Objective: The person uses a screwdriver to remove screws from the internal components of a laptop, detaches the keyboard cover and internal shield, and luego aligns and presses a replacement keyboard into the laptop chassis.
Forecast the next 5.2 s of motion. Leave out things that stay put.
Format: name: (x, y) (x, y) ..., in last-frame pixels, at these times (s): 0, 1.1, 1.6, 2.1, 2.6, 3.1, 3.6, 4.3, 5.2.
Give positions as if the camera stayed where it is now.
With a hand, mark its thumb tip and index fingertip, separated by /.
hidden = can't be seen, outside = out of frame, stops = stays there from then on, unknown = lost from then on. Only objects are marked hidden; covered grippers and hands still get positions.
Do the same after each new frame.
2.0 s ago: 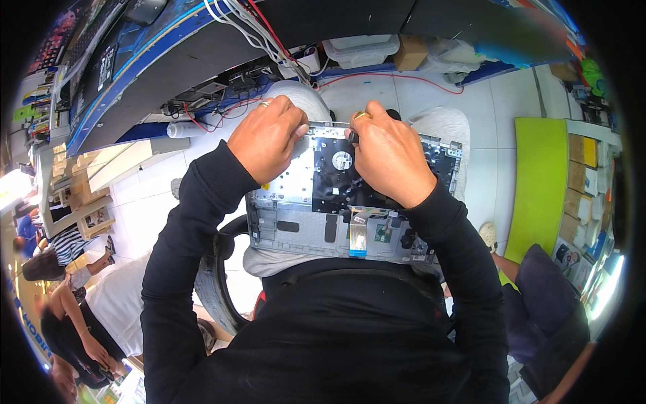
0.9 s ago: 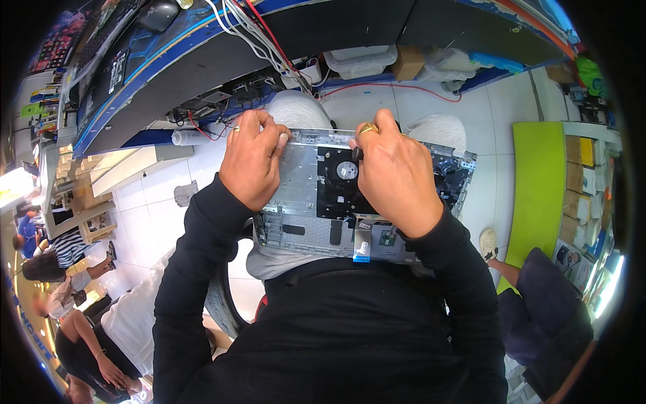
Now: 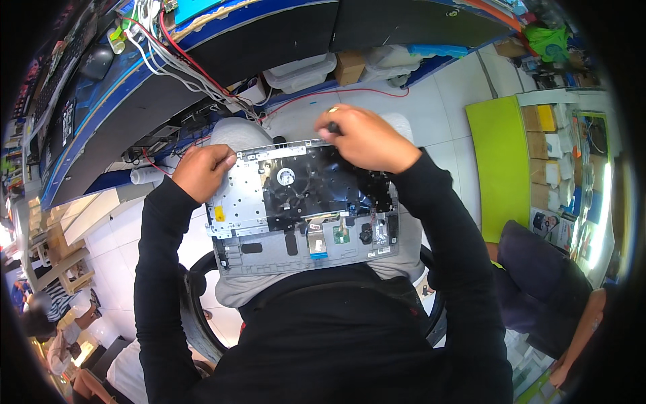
metal keyboard shield with black film: (301, 188) (308, 190) (309, 187) (313, 185) stops
purple and black screwdriver: (332, 128) (379, 141) (379, 142) (395, 142) (416, 149) (420, 160) (419, 169) (418, 172) (414, 172)
left hand: (234, 160)/(230, 163) (246, 157)/(235, 162) (249, 151)/(237, 157) (251, 148)/(241, 152) (250, 146)/(237, 154) (249, 144)/(236, 154) (249, 143)/(238, 153) (251, 142)/(239, 153) (253, 145)/(245, 143)
right hand: (330, 135)/(326, 132) (365, 149)/(385, 150) (367, 148)/(385, 147) (380, 151)/(389, 151) (402, 150)/(398, 149) (402, 159)/(402, 169) (402, 168)/(402, 175) (401, 169)/(398, 177) (394, 170)/(398, 173)

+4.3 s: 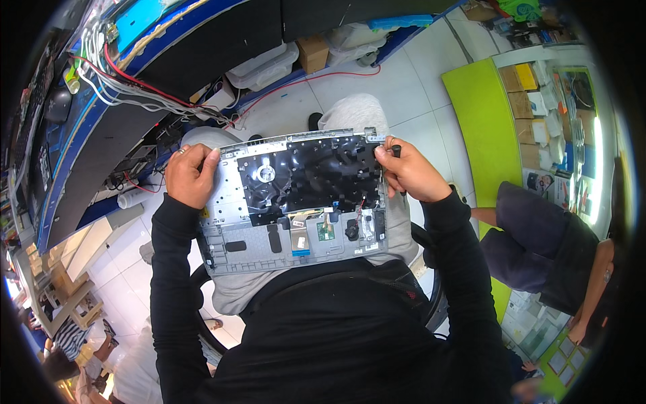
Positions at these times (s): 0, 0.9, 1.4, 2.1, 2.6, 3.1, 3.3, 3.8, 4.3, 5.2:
gray laptop top case with keyboard: (290, 213) (290, 213) (289, 201) (289, 201) (289, 199) (305, 234) (293, 215) (286, 218) (288, 216) (301, 218)
purple and black screwdriver: (395, 150) (390, 151) (396, 152) (388, 153) (386, 152) (390, 150) (392, 151) (431, 180) (387, 234) (388, 142)
left hand: (217, 151)/(209, 163) (220, 153)/(212, 153) (325, 220)/(329, 178) (341, 212)/(356, 190) (348, 212)/(355, 199) (350, 201)/(362, 154) (337, 156)/(325, 131) (338, 138)/(323, 139) (340, 136)/(324, 138) (330, 124)/(318, 132)
right hand: (375, 150)/(375, 159) (369, 152)/(374, 154) (376, 156)/(378, 154) (370, 153)/(376, 146) (368, 153)/(374, 145) (371, 152)/(373, 154) (374, 156)/(371, 154) (414, 169)/(407, 174) (399, 239)/(396, 229) (384, 143)/(388, 134)

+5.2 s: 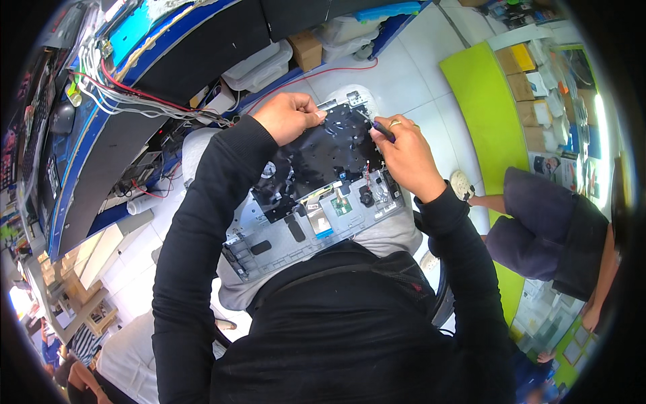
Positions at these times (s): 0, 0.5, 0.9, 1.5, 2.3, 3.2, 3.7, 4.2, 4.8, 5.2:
purple and black screwdriver: (382, 129) (383, 124) (379, 127) (379, 125) (382, 122) (374, 125) (375, 124) (374, 123) (369, 123) (375, 123)
left hand: (323, 116)/(312, 125) (323, 113)/(318, 129) (329, 117)/(318, 132) (328, 125)/(315, 122) (333, 123)/(314, 132) (332, 123)/(312, 131) (333, 126)/(315, 133) (334, 125)/(315, 133) (336, 125)/(319, 135) (339, 130)/(319, 136)
right hand: (377, 130)/(381, 121) (370, 130)/(369, 133) (370, 136)/(376, 140) (371, 135)/(373, 133) stops

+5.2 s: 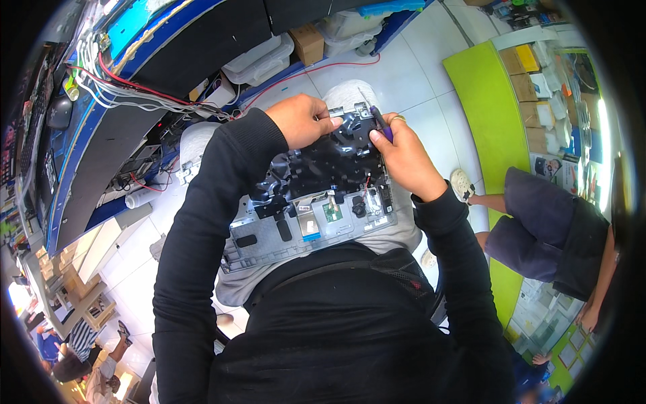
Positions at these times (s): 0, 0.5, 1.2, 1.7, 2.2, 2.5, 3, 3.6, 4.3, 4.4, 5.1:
gray laptop top case with keyboard: (294, 208) (297, 214) (281, 186) stops
metal keyboard shield with black film: (287, 174) (291, 168) (266, 132) (170, 197) (163, 226) (221, 221) (261, 183) outside outside outside outside
purple and black screwdriver: (380, 120) (392, 108) (405, 113) (403, 125) (353, 169) (326, 182) (403, 160) (400, 47) outside outside outside
left hand: (343, 126)/(322, 131) (297, 125)/(290, 124) (227, 97)/(232, 108) (130, 187)/(138, 192) (125, 216)/(132, 221) (193, 189)/(197, 194) (121, 186)/(111, 158) (159, 189)/(155, 178) (164, 184)/(160, 177) stops
right hand: (374, 133)/(377, 127) (376, 119)/(376, 125) (391, 117)/(393, 133) (383, 128)/(382, 135) (327, 176)/(323, 177) (305, 197)/(295, 197) (375, 170)/(372, 177) (358, 26)/(353, 39) unknown

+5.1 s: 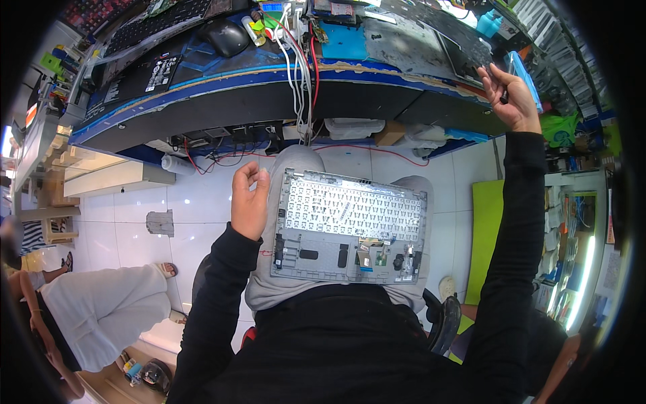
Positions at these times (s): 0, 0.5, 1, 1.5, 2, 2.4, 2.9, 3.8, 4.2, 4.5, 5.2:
metal keyboard shield with black film: (449, 35) (406, 12) (402, 19) hidden hidden hidden hidden hidden hidden hidden hidden
purple and black screwdriver: (505, 93) (448, 34) (432, 28) hidden hidden hidden hidden hidden hidden hidden hidden
left hand: (265, 173)/(256, 165) (265, 175)/(257, 167) (261, 178)/(255, 169) (268, 180)/(260, 171) (285, 202)/(275, 183) (283, 220)/(276, 186) (281, 236)/(274, 178) (284, 237)/(274, 179) stops
right hand: (493, 65)/(486, 66) (430, 15)/(422, 16) (413, 27)/(425, 26) (433, 26)/(440, 26) (444, 86)/(442, 78) (428, 226)/(428, 223) (415, 244)/(419, 233) (418, 236)/(416, 229) (421, 232)/(418, 228) stops

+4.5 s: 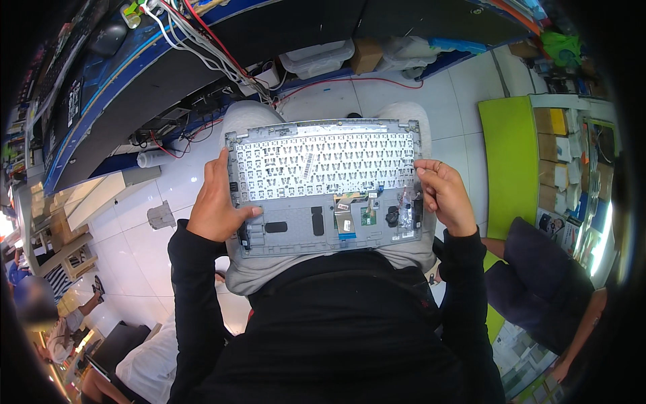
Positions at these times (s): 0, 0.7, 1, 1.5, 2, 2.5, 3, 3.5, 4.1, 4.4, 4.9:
left hand: (253, 210)/(223, 149) (254, 211)/(225, 150) (270, 202)/(259, 136) (272, 203)/(265, 138) (276, 203)/(268, 139) (277, 198)/(270, 137) (271, 187)/(269, 139) (277, 201)/(270, 140) stops
right hand: (420, 169)/(414, 166) (421, 167)/(415, 167) (421, 166)/(416, 164) (355, 194)/(355, 185) (294, 196)/(293, 192) (294, 196)/(299, 192) (296, 197)/(304, 187) (372, 156)/(374, 154) (320, 193)/(318, 190) (296, 193)/(294, 189) (381, 154)/(380, 144)

